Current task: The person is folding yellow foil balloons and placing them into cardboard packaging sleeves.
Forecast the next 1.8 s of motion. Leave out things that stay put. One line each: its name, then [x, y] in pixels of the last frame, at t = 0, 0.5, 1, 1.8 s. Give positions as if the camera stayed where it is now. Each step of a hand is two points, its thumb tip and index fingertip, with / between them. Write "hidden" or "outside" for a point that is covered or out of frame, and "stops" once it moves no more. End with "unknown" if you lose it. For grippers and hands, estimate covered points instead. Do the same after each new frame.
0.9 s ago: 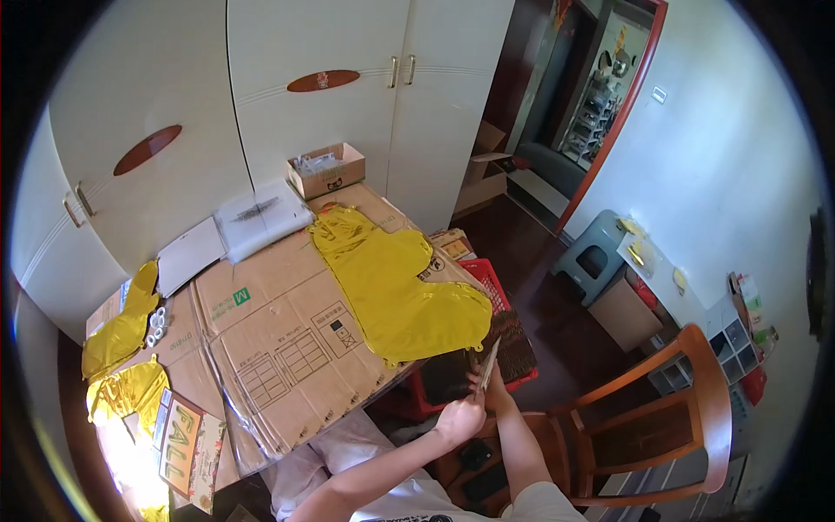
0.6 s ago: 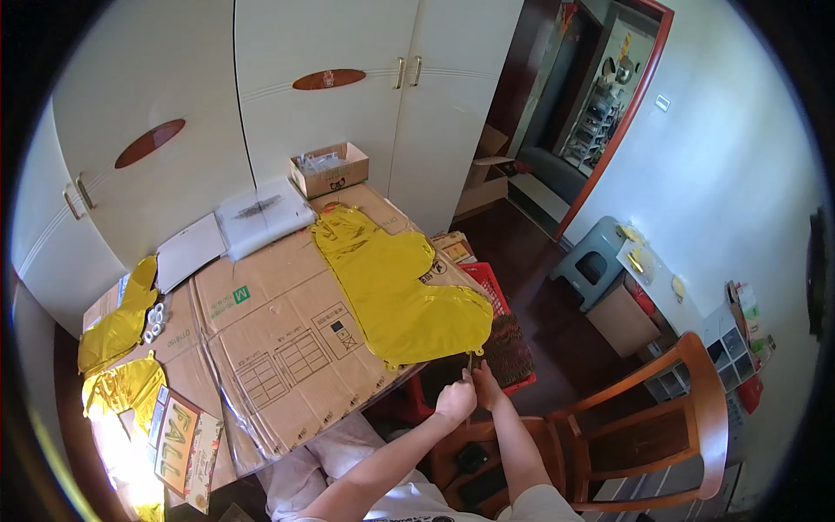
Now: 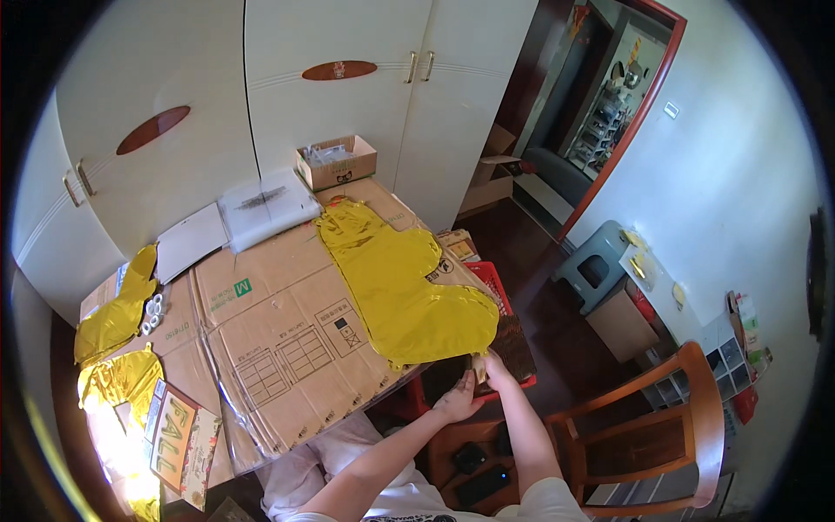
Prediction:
left hand: [484, 401]/[469, 370] [432, 442]/[431, 424] [401, 482]/[405, 463] [397, 472]/[401, 455]
right hand: [477, 349]/[471, 341] [474, 354]/[475, 349] [466, 358]/[470, 358] [450, 337]/[459, 336]

